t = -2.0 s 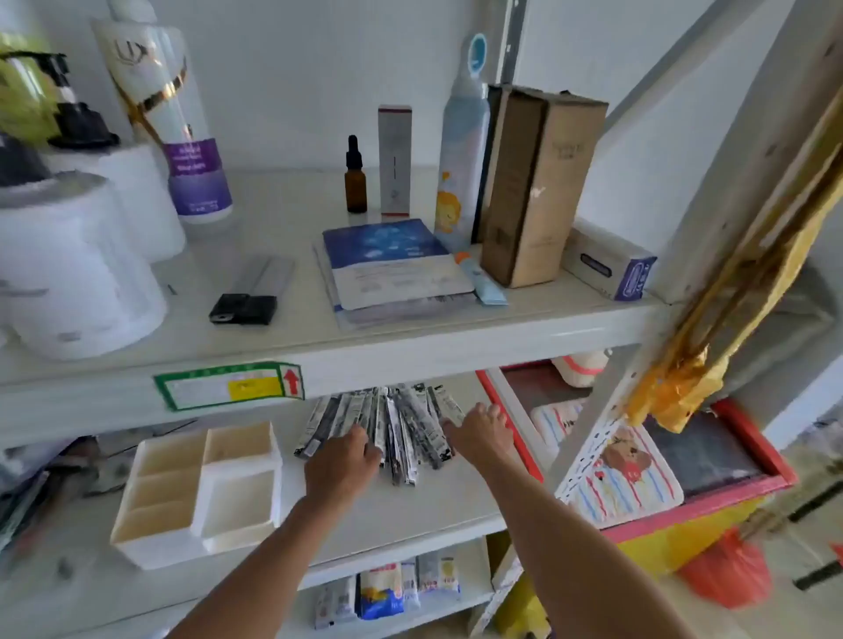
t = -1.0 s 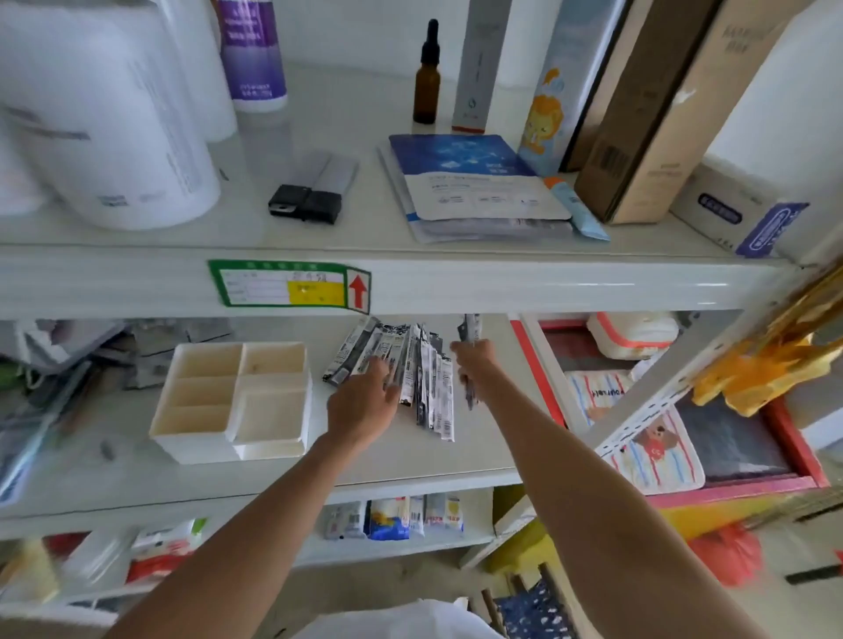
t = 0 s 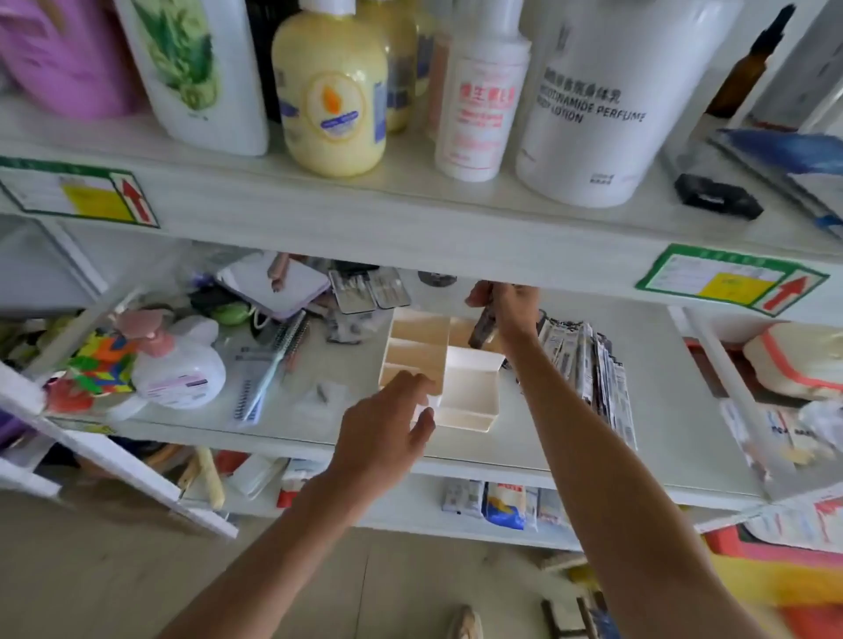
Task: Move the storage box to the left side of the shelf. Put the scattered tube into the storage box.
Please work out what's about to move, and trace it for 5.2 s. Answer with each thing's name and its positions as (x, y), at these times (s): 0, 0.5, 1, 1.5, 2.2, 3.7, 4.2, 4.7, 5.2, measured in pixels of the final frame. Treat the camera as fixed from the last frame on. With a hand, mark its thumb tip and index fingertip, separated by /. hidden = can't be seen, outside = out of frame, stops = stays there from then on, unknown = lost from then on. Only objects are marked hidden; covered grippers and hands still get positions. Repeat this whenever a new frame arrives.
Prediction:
bunch of slim wrapped tubes: hidden hidden (590, 379) (601, 372) (410, 307) (407, 315) stops
bunch of slim wrapped tubes: hidden hidden hidden hidden hidden (530, 367) (609, 353) (547, 348) (457, 316)
left hand: (431, 410)/(434, 394) (438, 391)/(413, 405) (441, 387)/(404, 394) (441, 386)/(409, 394) (437, 383)/(409, 392) (437, 387)/(422, 387) (434, 383)/(424, 385) (431, 381)/(422, 393) (432, 376)/(417, 393)
right hand: (488, 284)/(473, 294) (490, 337)/(514, 311) (576, 367)/(606, 378) (590, 355)/(587, 358) (414, 266)/(409, 280) (516, 359)/(529, 347) (602, 330)/(592, 344) (538, 295)/(552, 297) (469, 286)/(473, 281)

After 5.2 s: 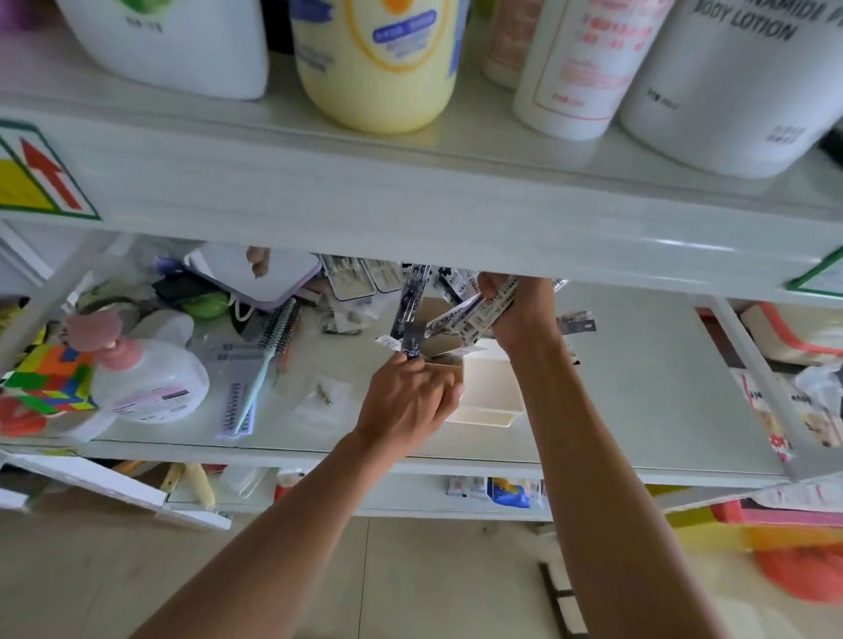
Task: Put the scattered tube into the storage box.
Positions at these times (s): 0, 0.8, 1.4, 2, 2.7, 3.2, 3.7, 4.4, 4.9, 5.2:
bunch of slim wrapped tubes: (490, 308) (456, 313) (448, 303) (458, 321) (451, 333) stops
bunch of slim wrapped tubes: (547, 350) (547, 350) (547, 350) (547, 350) (547, 350) (547, 350) (547, 350) (547, 350) (520, 347) (540, 358)
left hand: (453, 373)/(435, 391) (454, 376)/(434, 393) (412, 331)/(383, 308) (430, 339)/(419, 319) (450, 300)/(438, 284) (445, 282)/(428, 271) (438, 299)/(426, 277) (404, 367)/(384, 354) (385, 378)/(373, 370) (383, 374)/(373, 359)
right hand: (497, 270)/(507, 265) (446, 266)/(440, 279) (421, 321)/(442, 302) (449, 309)/(459, 311) (500, 339)/(522, 330) (581, 322)/(573, 321) (447, 289)/(454, 285) (553, 345)/(582, 346) (500, 313)/(527, 300) unknown

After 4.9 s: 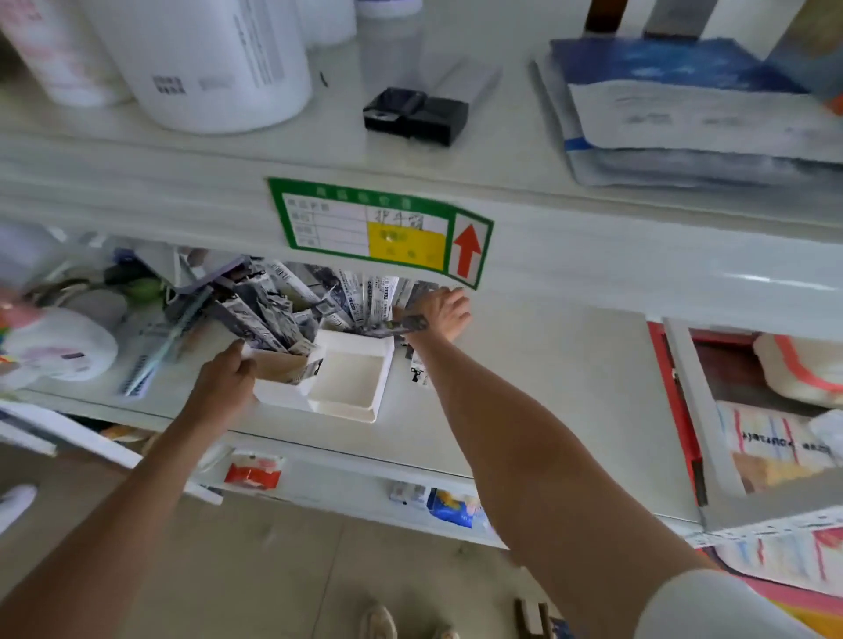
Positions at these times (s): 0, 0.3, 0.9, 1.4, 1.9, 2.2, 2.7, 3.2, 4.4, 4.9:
cream compartment storage box: (320, 372) (321, 373) (323, 375) (323, 377) (302, 383) (301, 383) (325, 382) (339, 387) (328, 380) (328, 380)
bunch of slim wrapped tubes: (419, 349) (433, 361) (465, 388) (502, 392) (244, 311) (245, 303) (228, 300) (195, 322) (281, 317) (288, 323)
left hand: (249, 362)/(250, 355) (248, 358)/(251, 345) (249, 361)/(252, 330) (253, 355)/(249, 323) (242, 358)/(258, 335) (242, 365)/(259, 336) (240, 359)/(266, 348) (242, 384)/(263, 372) (313, 335)/(256, 300) (318, 340)/(263, 325)

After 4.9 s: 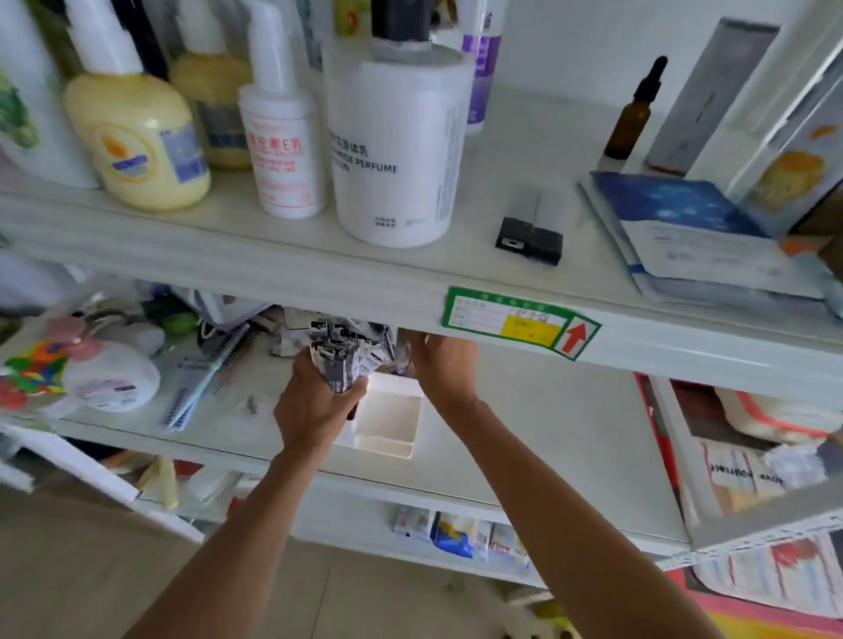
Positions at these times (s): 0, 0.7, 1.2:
bunch of slim wrapped tubes: (339, 362) (336, 361) (335, 384)
left hand: (365, 378)/(313, 363) (364, 380)/(312, 362) (357, 424)/(307, 346)
right hand: (412, 322)/(416, 332) (378, 336)/(380, 330) (445, 431)/(445, 409)

